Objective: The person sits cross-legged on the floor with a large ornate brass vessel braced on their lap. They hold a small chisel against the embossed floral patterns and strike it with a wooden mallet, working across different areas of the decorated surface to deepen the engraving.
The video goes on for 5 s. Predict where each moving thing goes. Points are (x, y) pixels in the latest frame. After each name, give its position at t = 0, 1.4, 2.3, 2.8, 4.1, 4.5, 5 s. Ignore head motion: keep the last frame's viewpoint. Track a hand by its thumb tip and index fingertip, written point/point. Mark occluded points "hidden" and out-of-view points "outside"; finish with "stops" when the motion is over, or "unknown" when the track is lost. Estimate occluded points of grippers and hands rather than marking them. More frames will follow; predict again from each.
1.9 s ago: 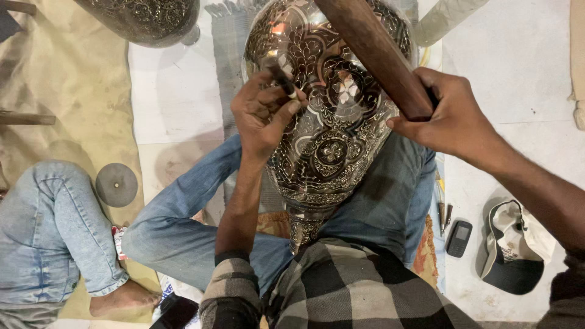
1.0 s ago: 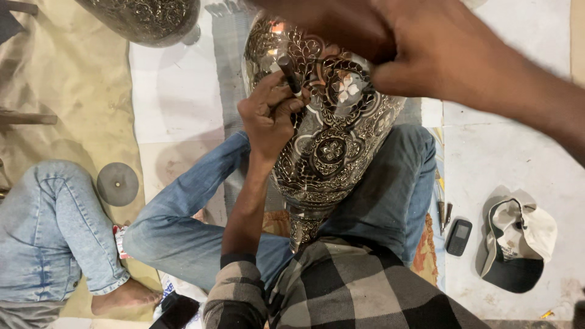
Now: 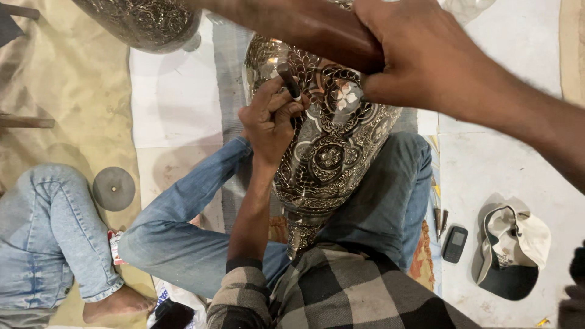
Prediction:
wooden mallet stick: (297, 23) (292, 53) (454, 99) (377, 111) (379, 77) (400, 71) (363, 85)
small dark chisel: (291, 84) (295, 89) (329, 109) (335, 118) (340, 107) (337, 111) (339, 112)
left hand: (294, 93)/(293, 77) (290, 93)/(292, 75) (299, 111)/(328, 101) (299, 117)/(335, 107) (301, 113)/(336, 98) (300, 115)/(335, 99) (298, 117)/(334, 102)
right hand: (375, 78)/(368, 38) (384, 85)/(375, 58) (412, 173)/(424, 163) (402, 171)/(412, 161) (404, 150)/(414, 128) (398, 148)/(407, 124) (402, 149)/(415, 131)

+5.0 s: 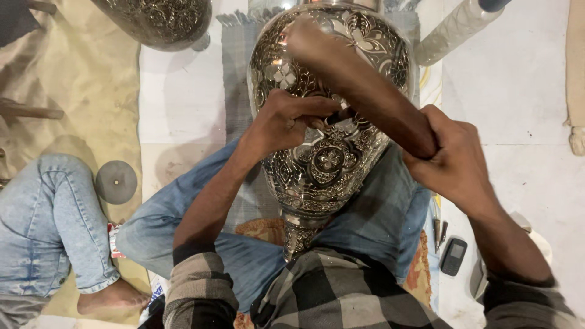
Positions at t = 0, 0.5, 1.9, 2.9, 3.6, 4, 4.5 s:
wooden mallet stick: (364, 90) (364, 96) (408, 55) (367, 73) (435, 74) (475, 40) (448, 37)
small dark chisel: (340, 115) (311, 91) (339, 87) (335, 95) (347, 98) (341, 74) (342, 81)
left hand: (299, 118)/(335, 106) (301, 100)/(318, 94) (310, 85)/(343, 71) (311, 90)/(335, 86) (313, 91)/(346, 88) (306, 79)/(337, 65) (310, 88)/(342, 71)
right hand: (400, 154)/(414, 137) (387, 161)/(398, 147) (418, 126)/(431, 107) (410, 131)/(420, 113) (414, 143)/(428, 135) (416, 106)/(429, 95) (419, 110)/(438, 95)

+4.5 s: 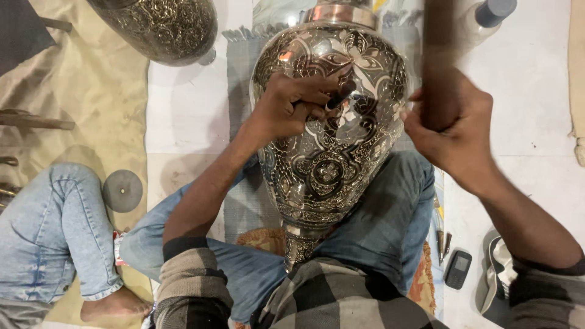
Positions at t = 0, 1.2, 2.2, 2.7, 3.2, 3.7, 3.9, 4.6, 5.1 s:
wooden mallet stick: (441, 55) (374, 54) (388, 82) (386, 106) (452, 83) (377, 69) (353, 63) (410, 188) (397, 176)
small dark chisel: (339, 96) (338, 93) (341, 101) (340, 106) (349, 104) (339, 93) (338, 95) (182, 205) (235, 113)
left hand: (308, 102)/(339, 86) (300, 94)/(337, 81) (310, 97)/(339, 89) (315, 98)/(339, 95) (318, 96)/(346, 94) (302, 89)/(338, 74) (306, 93)/(339, 75) (194, 204)/(178, 195) (245, 133)/(248, 114)
right hand: (414, 125)/(432, 110) (408, 119)/(421, 100) (413, 142)/(421, 124) (414, 152)/(421, 140) (414, 144)/(429, 140) (421, 118)/(429, 100) (406, 111)/(416, 91) (383, 204)/(391, 196) (366, 199)/(372, 190)

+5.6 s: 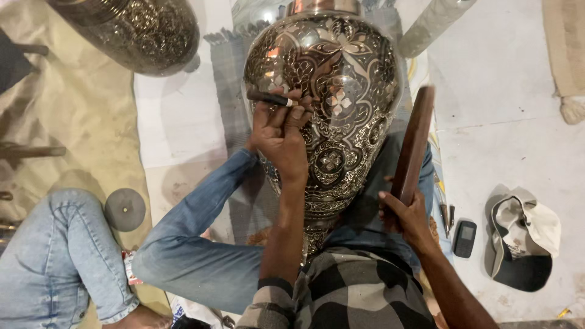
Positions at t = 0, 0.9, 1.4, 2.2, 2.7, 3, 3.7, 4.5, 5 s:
wooden mallet stick: (411, 155) (281, 99) (242, 108) (270, 106) (245, 111) (274, 103) (257, 99) (284, 77) (282, 70)
small dark chisel: (272, 99) (294, 122) hidden hidden hidden hidden (303, 116) (289, 105) (282, 106)
left hand: (296, 107)/(277, 89) (303, 128)/(286, 111) (303, 129)/(283, 112) (305, 120)/(280, 111) (309, 118)/(288, 111) (305, 118)/(299, 109) (300, 115)/(283, 110) (302, 109)/(290, 97) (299, 107)/(289, 97)
right hand: (381, 193)/(387, 180) (372, 92)/(351, 58) (336, 100)/(331, 63) (337, 77)/(358, 76) (330, 112)/(336, 84) (341, 70)/(353, 61) (339, 89)/(340, 67) (351, 56)/(362, 56) (350, 49)/(362, 42)

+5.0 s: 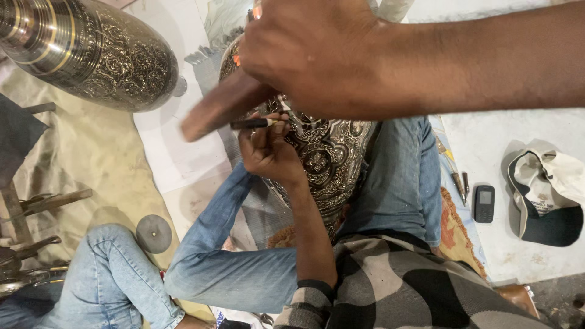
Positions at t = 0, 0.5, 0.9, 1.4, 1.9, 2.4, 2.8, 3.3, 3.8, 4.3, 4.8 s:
wooden mallet stick: (235, 101) (234, 86) (221, 100) (215, 113) (234, 115) (213, 113) (213, 115) (216, 111) (232, 92) (183, 55) (240, 79)
small dark chisel: (255, 123) (261, 122) (254, 118) (258, 119) (267, 118) (258, 118) (259, 117) (259, 116) (258, 111) (255, 106) (258, 106)
left hand: (272, 120)/(259, 114) (274, 117)/(256, 109) (272, 117)/(251, 110) (271, 118)/(252, 111) (275, 130)/(251, 112) (260, 126)/(253, 113) (271, 119)/(250, 112) (267, 122)/(253, 112) (260, 121)/(250, 102) (274, 115)/(252, 96) (275, 110)/(254, 95)
right hand: (295, 64)/(305, 55) (287, 76)/(309, 67) (239, 94)/(249, 63) (291, 87)/(293, 72) (294, 87)/(299, 76) (280, 86)/(278, 72) (282, 92)/(283, 73) (283, 79)/(288, 68) (296, 78)/(284, 57) (296, 78)/(288, 38) (298, 71)/(322, 48)

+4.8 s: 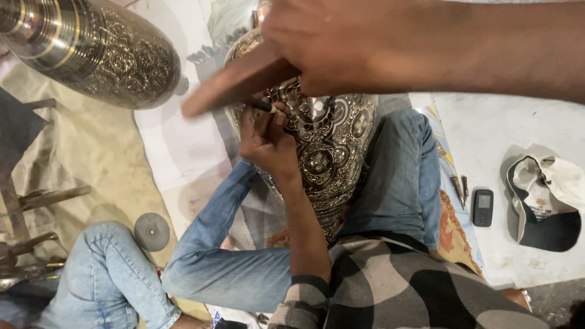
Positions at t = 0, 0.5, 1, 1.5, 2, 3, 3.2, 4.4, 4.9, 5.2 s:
wooden mallet stick: (245, 78) (192, 57) (218, 90) (195, 85) (226, 89) (226, 82) (234, 77) (400, 172) (451, 129) (419, 147)
small dark chisel: (261, 105) (257, 107) (258, 107) (258, 107) (258, 105) (256, 102) (257, 101) (324, 99) (340, 119) (346, 125)
left hand: (278, 109)/(258, 94) (271, 110)/(247, 101) (271, 108)/(252, 101) (273, 108)/(256, 97) (275, 107)/(255, 95) (271, 110)/(254, 94) (268, 107)/(251, 92) (298, 110)/(321, 85) (303, 117)/(344, 107) (309, 118)/(348, 115)
right hand: (303, 71)/(327, 49) (289, 78)/(275, 34) (294, 78)/(270, 45) (292, 82)/(280, 50) (292, 80)/(272, 46) (286, 81)/(285, 50) (307, 77)/(317, 57) (369, 198)/(377, 193) (391, 172)/(399, 169) (391, 166)/(399, 161)

